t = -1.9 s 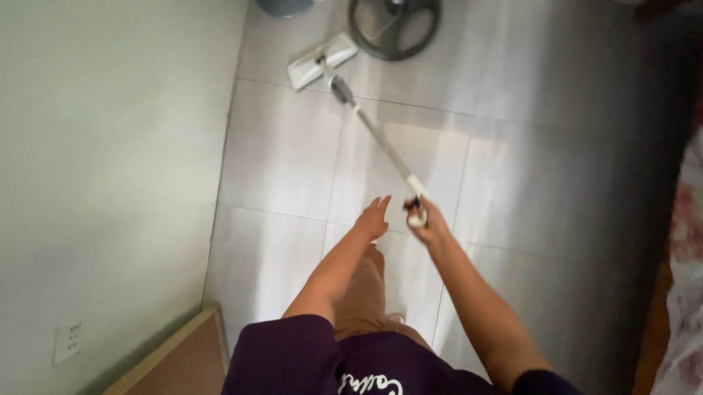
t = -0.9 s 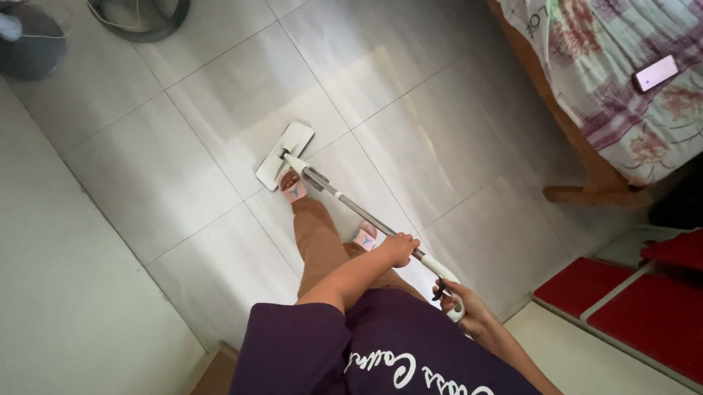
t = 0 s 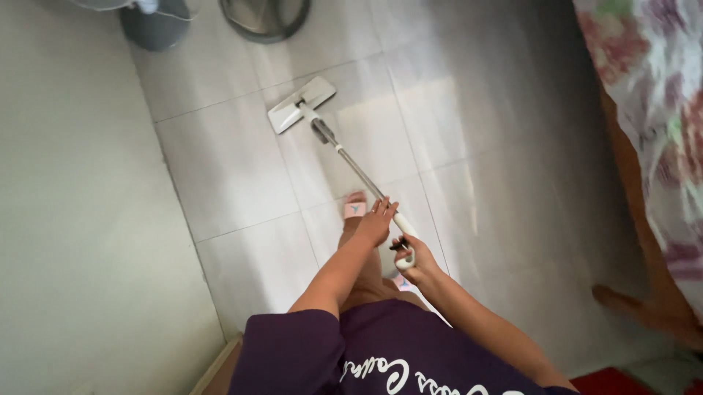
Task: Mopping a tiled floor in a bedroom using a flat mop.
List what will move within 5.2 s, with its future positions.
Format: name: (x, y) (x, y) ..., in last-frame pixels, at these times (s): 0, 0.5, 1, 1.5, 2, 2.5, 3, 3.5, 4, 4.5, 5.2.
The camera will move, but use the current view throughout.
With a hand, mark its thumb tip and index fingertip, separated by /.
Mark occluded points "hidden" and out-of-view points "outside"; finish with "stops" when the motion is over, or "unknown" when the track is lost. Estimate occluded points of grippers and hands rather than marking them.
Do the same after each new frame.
white flat spray mop: (345, 156) (300, 89) (323, 138) (381, 265) (380, 286) (347, 195) (338, 107) (363, 227) (386, 311) (378, 288) (370, 181)
left hand: (385, 223)/(397, 202) (345, 178)/(347, 148) (361, 214)/(363, 181) (410, 346)/(425, 330) (408, 372)/(413, 363) (360, 265)/(377, 250) (322, 232)/(326, 218) (385, 299)/(388, 275) (408, 391)/(412, 390) (393, 369)/(396, 367) (382, 261)/(398, 248)
right hand: (402, 233)/(399, 236) (356, 150)/(353, 156) (385, 206)/(378, 211) (439, 388)/(434, 391) outside (367, 287)/(365, 289) (367, 161)/(367, 165) (395, 326)/(391, 325) outside outside (373, 288)/(374, 290)

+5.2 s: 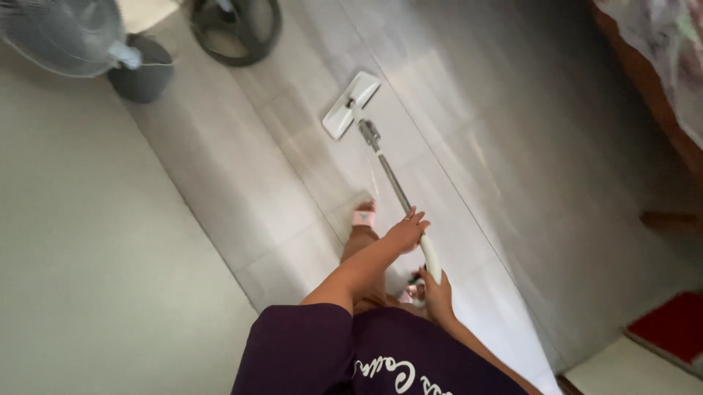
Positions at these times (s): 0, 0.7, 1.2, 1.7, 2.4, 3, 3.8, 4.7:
white flat spray mop: (386, 166) (342, 41) (373, 114) (407, 229) (399, 233) (382, 175) (329, 20) (390, 127)
left hand: (419, 240)/(431, 224) (369, 176)/(368, 172) (399, 179)/(393, 188) (451, 283)/(454, 292) (440, 293)/(430, 296) (421, 240)/(418, 252) (373, 116)/(376, 136) (435, 213)/(432, 187)
right hand: (420, 266)/(420, 268) (377, 113)/(396, 109) (406, 202)/(411, 195) (433, 351)/(439, 349) (450, 331)/(454, 344) (407, 267)/(411, 278) (331, 79)/(335, 81) (419, 212)/(421, 218)

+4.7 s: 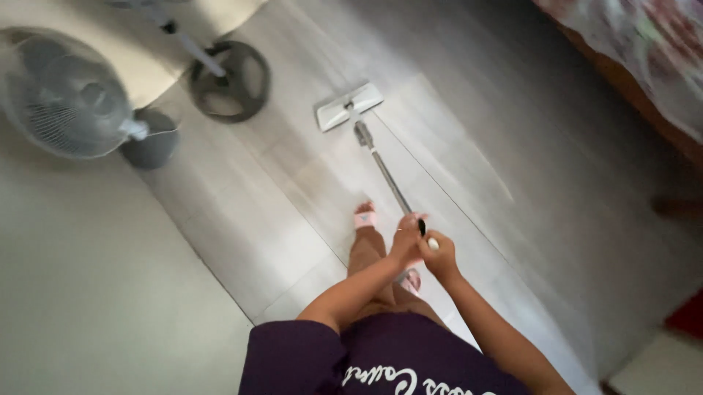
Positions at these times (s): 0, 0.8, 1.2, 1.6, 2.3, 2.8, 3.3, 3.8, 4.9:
white flat spray mop: (380, 162) (405, 245) (387, 206) (355, 114) outside (348, 83) (398, 227) (390, 235) (327, 56)
left hand: (434, 238)/(428, 213) (445, 369)/(439, 352) (419, 305)/(419, 304) (398, 204)/(401, 192) (323, 198)/(321, 199) (367, 185)/(366, 158) (444, 347)/(462, 334) (422, 350)/(435, 330) (353, 148)/(357, 129)
right hand: (418, 239)/(421, 244) (449, 361)/(451, 374) (407, 310)/(413, 317) (390, 189)/(393, 197) (344, 37)/(352, 41) (375, 158)/(382, 167) (455, 323)/(450, 320) (439, 324)/(433, 332) (324, 116)/(327, 124)

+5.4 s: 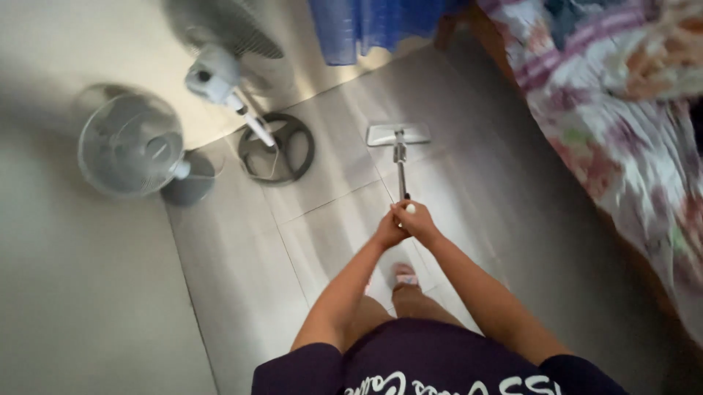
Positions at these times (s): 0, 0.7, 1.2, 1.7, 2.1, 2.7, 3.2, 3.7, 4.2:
white flat spray mop: (401, 171) (389, 259) (369, 364) (371, 322) (396, 230) (403, 150) (387, 257) outside outside
left hand: (420, 230)/(412, 202) (391, 324)/(382, 310) outside outside (407, 327)/(396, 300) (411, 225)/(402, 210) (397, 346)/(391, 325) outside outside
right hand: (389, 211)/(395, 209) (369, 340)/(367, 329) outside outside (396, 330)/(389, 319) (405, 226)/(402, 219) (383, 370)/(377, 367) outside outside

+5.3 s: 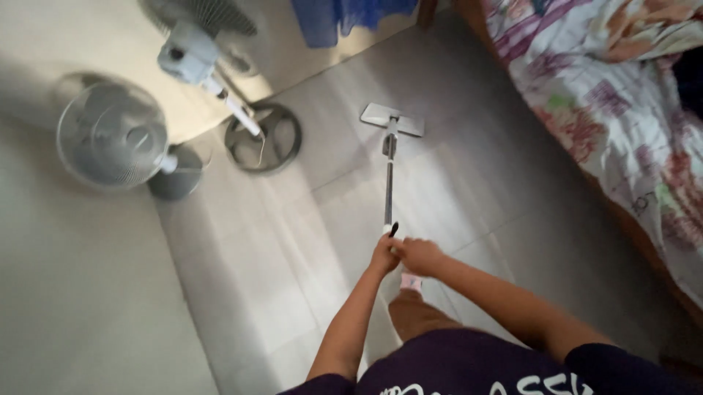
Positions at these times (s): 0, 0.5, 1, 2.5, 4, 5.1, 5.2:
white flat spray mop: (390, 171) (397, 183) (369, 309) (375, 304) (405, 209) outside outside
left hand: (405, 248)/(401, 230) (412, 263)/(408, 247) outside/(350, 384) outside/(358, 390) (385, 299)/(395, 279) outside outside
right hand: (399, 257)/(401, 253) (407, 273)/(406, 265) outside outside (399, 281)/(397, 275) outside outside

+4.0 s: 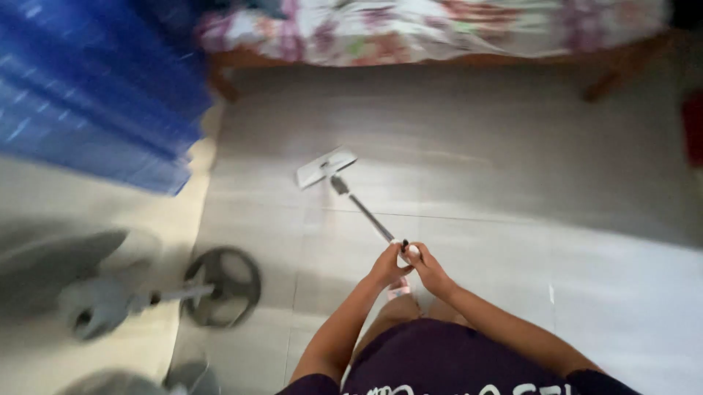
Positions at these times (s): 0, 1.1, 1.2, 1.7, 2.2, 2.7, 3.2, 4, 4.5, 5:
white flat spray mop: (357, 203) outside outside (462, 381) (442, 268) (442, 234) (456, 336) outside outside (487, 310)
left hand: (418, 267)/(407, 248) outside outside outside (444, 359)/(452, 361) (449, 320)/(454, 308) outside outside outside outside
right hand: (409, 246)/(404, 244) outside outside outside (460, 349)/(451, 357) (456, 304)/(455, 309) outside outside outside outside

